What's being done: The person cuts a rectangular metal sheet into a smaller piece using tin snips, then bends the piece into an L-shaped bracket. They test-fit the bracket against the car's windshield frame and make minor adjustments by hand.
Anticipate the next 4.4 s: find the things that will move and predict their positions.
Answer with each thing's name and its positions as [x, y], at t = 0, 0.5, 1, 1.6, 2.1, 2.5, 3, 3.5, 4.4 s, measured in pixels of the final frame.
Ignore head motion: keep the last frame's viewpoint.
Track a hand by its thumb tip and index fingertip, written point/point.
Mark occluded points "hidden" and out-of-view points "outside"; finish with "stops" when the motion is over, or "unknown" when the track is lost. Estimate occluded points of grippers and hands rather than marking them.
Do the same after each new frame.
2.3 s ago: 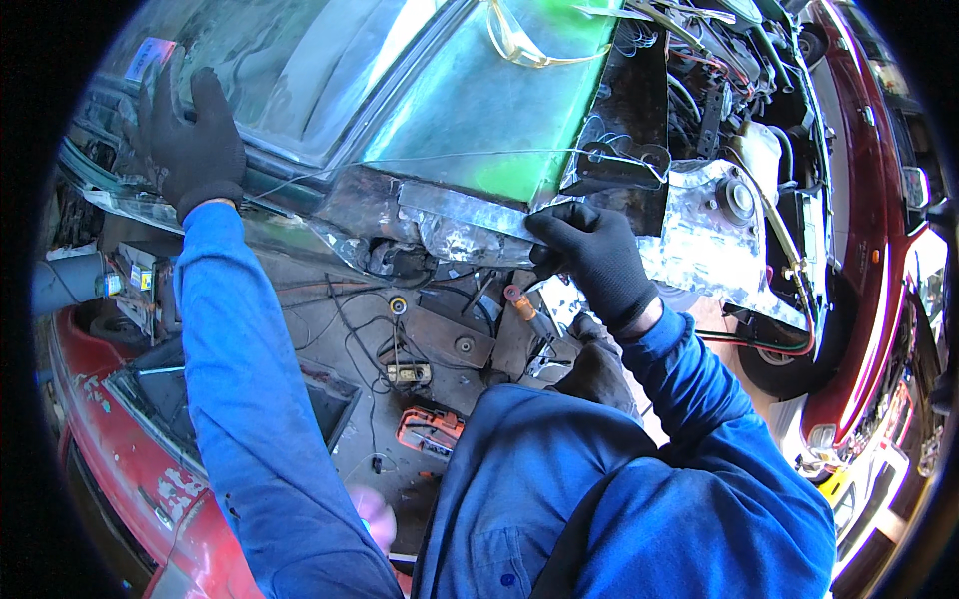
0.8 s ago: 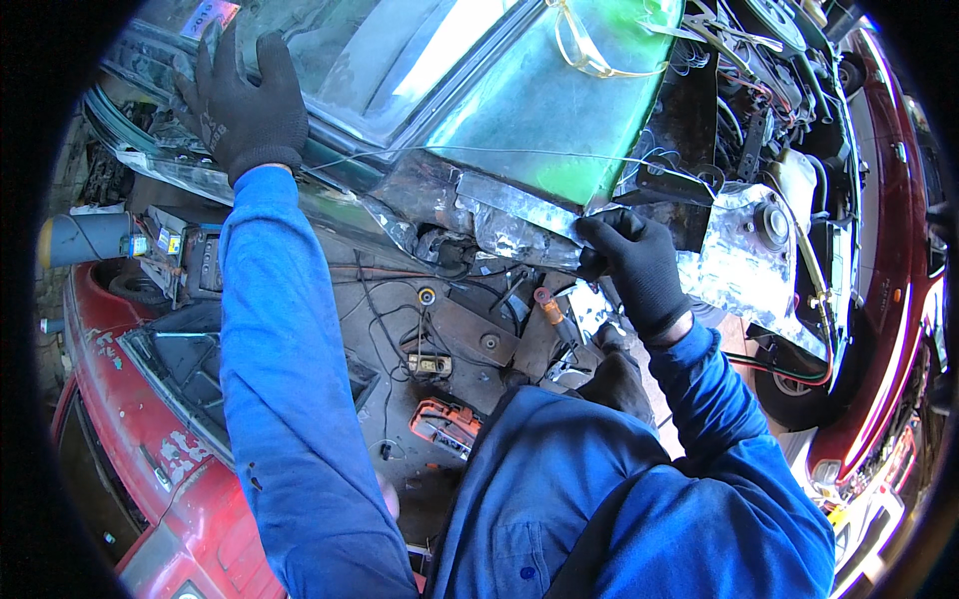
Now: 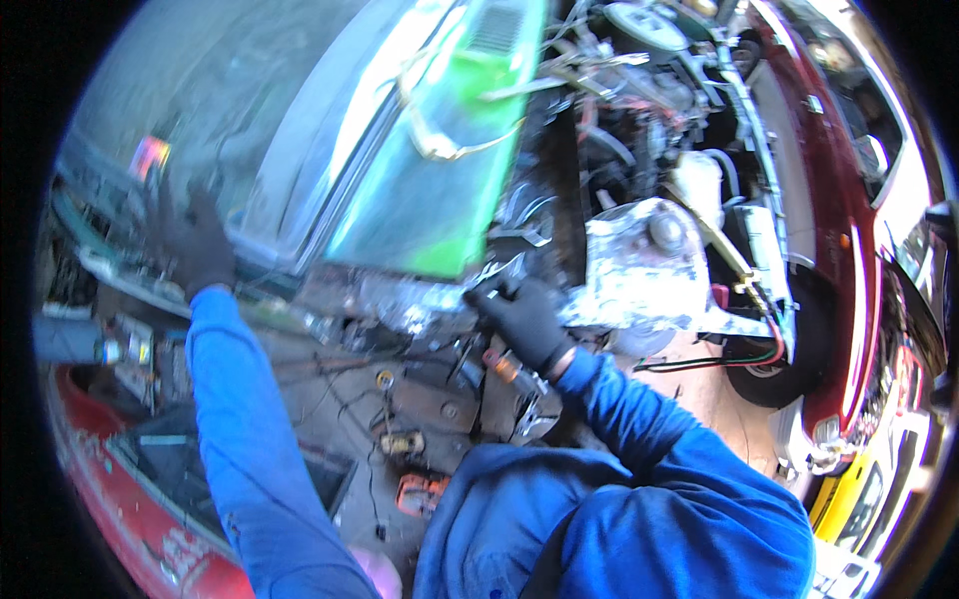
bent sheet-metal strip (bracket): [432, 302] [469, 394] [613, 430] [645, 480] [662, 507] [672, 522] [675, 514] [678, 506] [667, 505]
left hand: [196, 179]/[163, 160] [193, 179]/[161, 166] [228, 285]/[208, 240] [655, 432]/[643, 420] [646, 455]/[641, 459] [678, 512]/[669, 510] [692, 508]/[687, 507] [679, 512]/[672, 511] [670, 515]/[667, 516]
right hand: [474, 295]/[481, 304] [516, 385]/[521, 377] [645, 419]/[645, 408] [683, 419]/[674, 406] [688, 455]/[683, 445] [699, 510]/[693, 507] [697, 505]/[691, 502] [685, 505]/[669, 499] [684, 484]/[667, 479]

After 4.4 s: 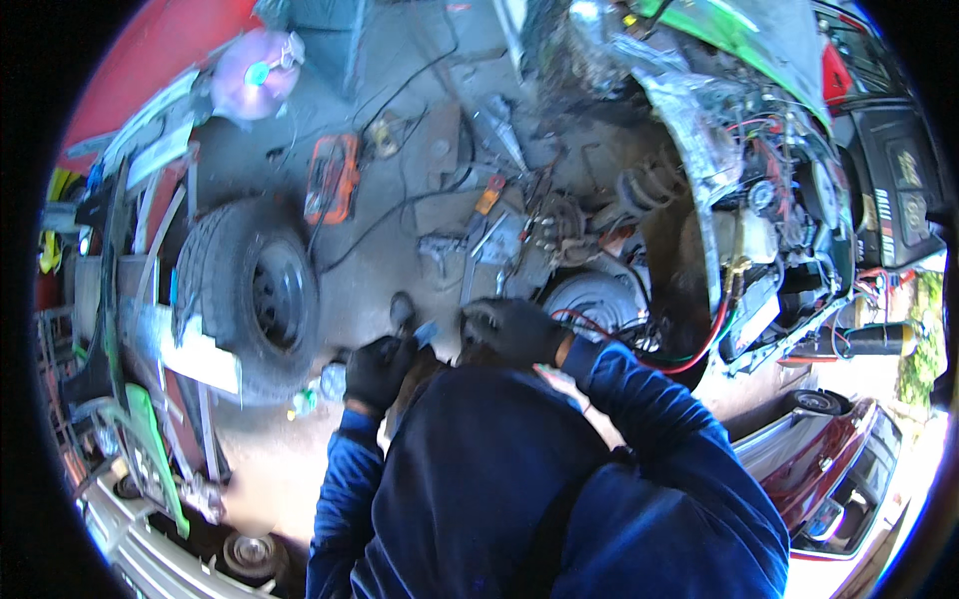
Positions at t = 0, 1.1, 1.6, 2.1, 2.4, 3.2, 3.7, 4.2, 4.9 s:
bent sheet-metal strip (bracket): [429, 331] [431, 330] [429, 252] [502, 188] [528, 135] [614, 43] [612, 20] stops
left hand: [414, 344]/[403, 354] [422, 324]/[414, 315] [434, 258]/[423, 259] [506, 188]/[478, 185] [533, 136]/[507, 129] outside/[585, 15] outside/[600, 7] stops
right hand: [473, 330]/[469, 312] [435, 309]/[455, 309] [449, 267]/[456, 264] [513, 206]/[515, 208] [541, 147]/[546, 155] [629, 71]/[609, 76] [629, 46]/[609, 50] [627, 35]/[609, 40] [625, 33]/[607, 36]

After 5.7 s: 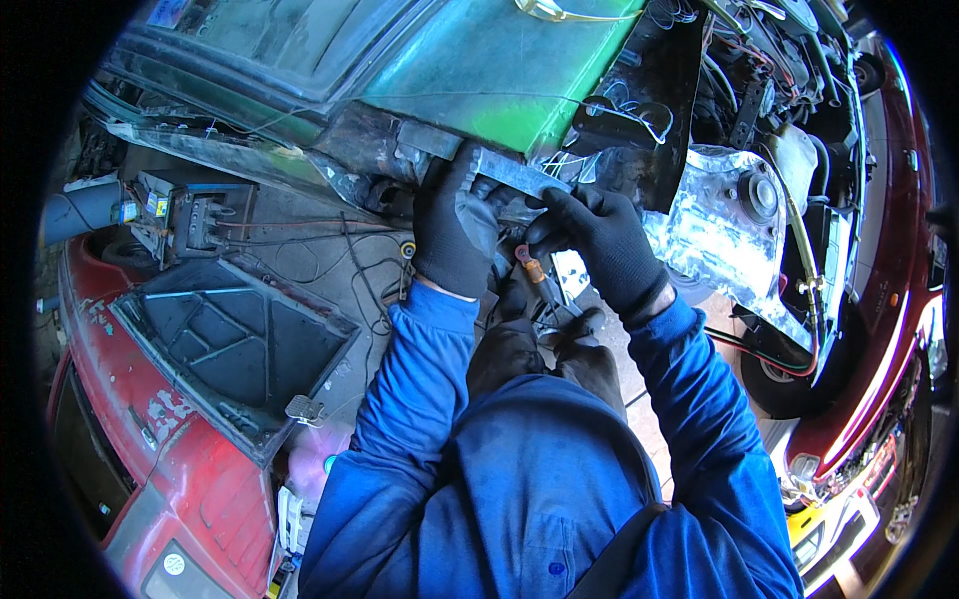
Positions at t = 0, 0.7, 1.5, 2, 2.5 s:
left hand: [459, 154]/[475, 135] [492, 175]/[480, 135] [477, 152]/[490, 152] [481, 149]/[488, 135] [486, 153]/[491, 133]
right hand: [551, 196]/[540, 216] [622, 230]/[623, 192] [651, 215]/[681, 164] stops

